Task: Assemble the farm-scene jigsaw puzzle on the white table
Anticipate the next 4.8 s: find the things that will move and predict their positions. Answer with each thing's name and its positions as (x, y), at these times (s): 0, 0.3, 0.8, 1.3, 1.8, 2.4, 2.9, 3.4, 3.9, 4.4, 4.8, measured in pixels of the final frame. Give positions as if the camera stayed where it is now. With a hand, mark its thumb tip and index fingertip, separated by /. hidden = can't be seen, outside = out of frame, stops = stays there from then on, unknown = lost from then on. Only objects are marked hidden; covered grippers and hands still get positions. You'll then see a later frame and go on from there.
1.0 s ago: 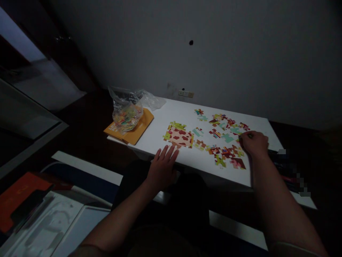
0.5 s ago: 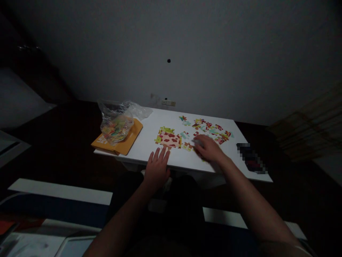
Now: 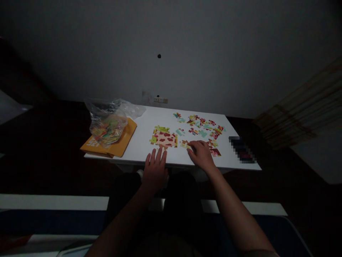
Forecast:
yellow puzzle piece with brown fence: (184, 144) (183, 145) (183, 144) (180, 144) (170, 152) (170, 152) (173, 151) stops
right hand: (189, 149)/(188, 144) (186, 147)/(185, 140) (186, 148)/(183, 139) (184, 146)/(179, 139) (173, 151)/(170, 148) (173, 151)/(172, 147) (174, 168)/(173, 157) stops

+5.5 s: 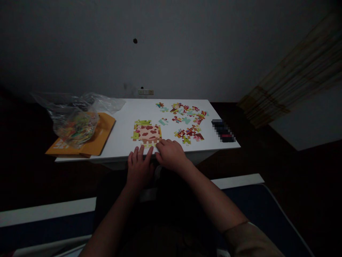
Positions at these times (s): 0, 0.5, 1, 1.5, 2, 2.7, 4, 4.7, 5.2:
lime green puzzle piece: (186, 140) (186, 140) (186, 140) (186, 140) (186, 140) (186, 140) (154, 123) (137, 119) (137, 120)
left hand: (150, 162)/(151, 149) (150, 163)/(151, 149) (151, 165)/(151, 149) (150, 165)/(151, 149) (149, 162)/(151, 149) (150, 163)/(150, 149) (152, 167)/(152, 150) stops

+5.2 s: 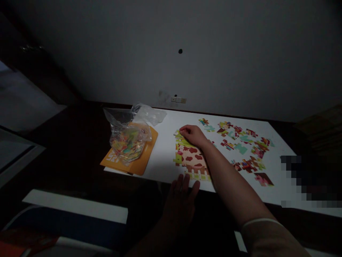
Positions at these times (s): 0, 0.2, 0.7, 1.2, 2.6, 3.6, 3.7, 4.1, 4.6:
lime green puzzle piece: (178, 135) (179, 133) (179, 134) (179, 133) (179, 132) (180, 132) (180, 132) (190, 130) (187, 133)
right hand: (179, 132)/(179, 132) (181, 132)/(178, 127) (183, 128)/(179, 129) (181, 131)/(180, 129) (181, 131)/(178, 129) (180, 129)/(179, 129) (181, 130)/(179, 128) (188, 127)/(190, 124) (187, 134)/(185, 128)

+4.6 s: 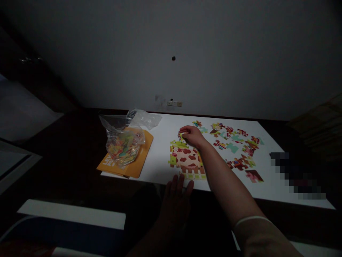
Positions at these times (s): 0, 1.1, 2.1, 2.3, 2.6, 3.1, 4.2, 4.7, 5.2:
lime green puzzle piece: (182, 136) (189, 144) stops
left hand: (188, 198)/(190, 183) (187, 197)/(189, 183) (187, 197)/(190, 182) (187, 196)/(190, 182) (186, 196)/(190, 180) (185, 195)/(188, 178) (183, 192)/(184, 174) stops
right hand: (182, 136)/(180, 131) (195, 143)/(190, 141) (193, 144)/(192, 138) (196, 130)/(196, 131) (232, 127)/(225, 128) (231, 172)/(227, 172) (232, 173)/(228, 174) stops

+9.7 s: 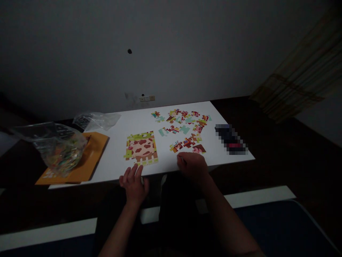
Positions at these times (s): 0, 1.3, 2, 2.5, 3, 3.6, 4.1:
green and brown puzzle piece: (197, 138) (197, 142) (199, 138) (201, 136) (191, 140) (140, 162) (137, 161)
left hand: (143, 177)/(141, 166) (144, 178)/(143, 167) (141, 183)/(144, 170) (141, 183)/(143, 171) (140, 187)/(144, 172) (133, 189)/(131, 171) (139, 185)/(138, 167)
right hand: (179, 157)/(179, 160) (193, 147)/(190, 145) (199, 140)/(193, 135) (199, 142)/(198, 134) (186, 142)/(187, 142) (133, 166)/(142, 173) (148, 158)/(152, 161)

